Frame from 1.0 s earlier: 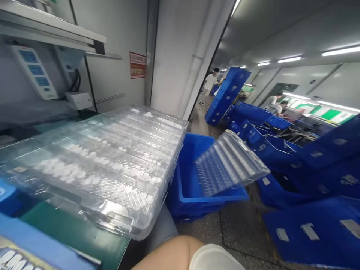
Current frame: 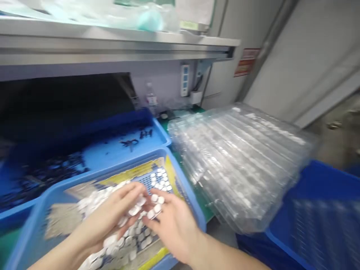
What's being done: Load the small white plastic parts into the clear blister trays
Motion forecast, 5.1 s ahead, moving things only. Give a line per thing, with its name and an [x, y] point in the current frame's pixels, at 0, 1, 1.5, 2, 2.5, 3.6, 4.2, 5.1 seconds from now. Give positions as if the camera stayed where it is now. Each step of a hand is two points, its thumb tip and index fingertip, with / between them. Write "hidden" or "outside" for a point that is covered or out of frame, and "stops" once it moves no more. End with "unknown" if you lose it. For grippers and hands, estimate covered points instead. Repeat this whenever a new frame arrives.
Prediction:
handful of small white plastic parts: [155, 206] [154, 210] [146, 214] [142, 222] [149, 209] [147, 217] [156, 224] [150, 218]
small bunch of white plastic parts: [134, 208] [132, 200] [125, 230] [124, 235] [122, 204] hidden [120, 217] [126, 244]
left hand: [145, 188]/[145, 202] [146, 197]/[147, 198] [144, 200]/[156, 192] [143, 201]/[156, 201] [145, 196]/[145, 199] [141, 196]/[148, 205] [137, 182]/[138, 200] [140, 196]/[160, 201]
right hand: [161, 192]/[152, 191] [155, 197]/[149, 196] [142, 209]/[141, 207] [135, 216]/[138, 216] [148, 204]/[150, 205] [131, 218]/[137, 229] [149, 218]/[151, 219] [131, 216]/[132, 224]

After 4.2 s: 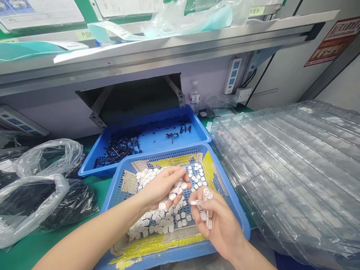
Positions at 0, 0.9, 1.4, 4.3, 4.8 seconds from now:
handful of small white plastic parts: [205, 208] [198, 202] [198, 212] hidden hidden
small bunch of white plastic parts: [175, 192] [180, 214] [174, 195] hidden hidden
left hand: [188, 168]/[188, 183] [194, 180]/[205, 190] [183, 164]/[187, 177] unknown
right hand: [199, 201]/[200, 202] [184, 193]/[181, 202] [191, 199]/[188, 201] unknown

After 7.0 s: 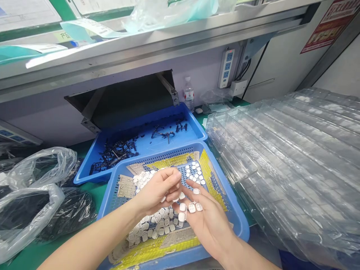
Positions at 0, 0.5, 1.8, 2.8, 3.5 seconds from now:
handful of small white plastic parts: [190, 208] [191, 206] [172, 208] [190, 196] [210, 205]
small bunch of white plastic parts: [167, 198] [167, 200] hidden [175, 209] [177, 189]
left hand: [182, 172]/[175, 186] [184, 174]/[179, 189] [185, 170]/[192, 195] [193, 180]/[197, 208] [180, 164]/[189, 174]
right hand: [189, 191]/[188, 180] [194, 186]/[193, 183] [177, 206]/[175, 211] [193, 195]/[196, 204] [199, 180]/[197, 194]

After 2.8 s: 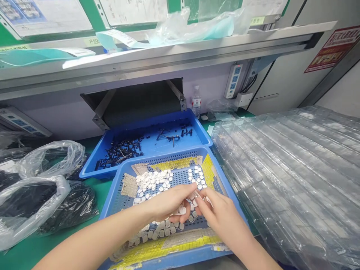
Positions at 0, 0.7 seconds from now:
handful of small white plastic parts: [196, 199] [217, 209]
small bunch of white plastic parts: [182, 210] [184, 191]
left hand: [200, 183]/[203, 211] [189, 167]/[196, 177]
right hand: [199, 198]/[201, 208] [207, 184]/[204, 198]

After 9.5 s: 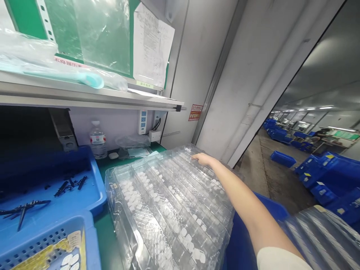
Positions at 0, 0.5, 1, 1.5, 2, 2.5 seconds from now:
right hand: [192, 162]/[191, 160] [201, 165]/[195, 160] unknown

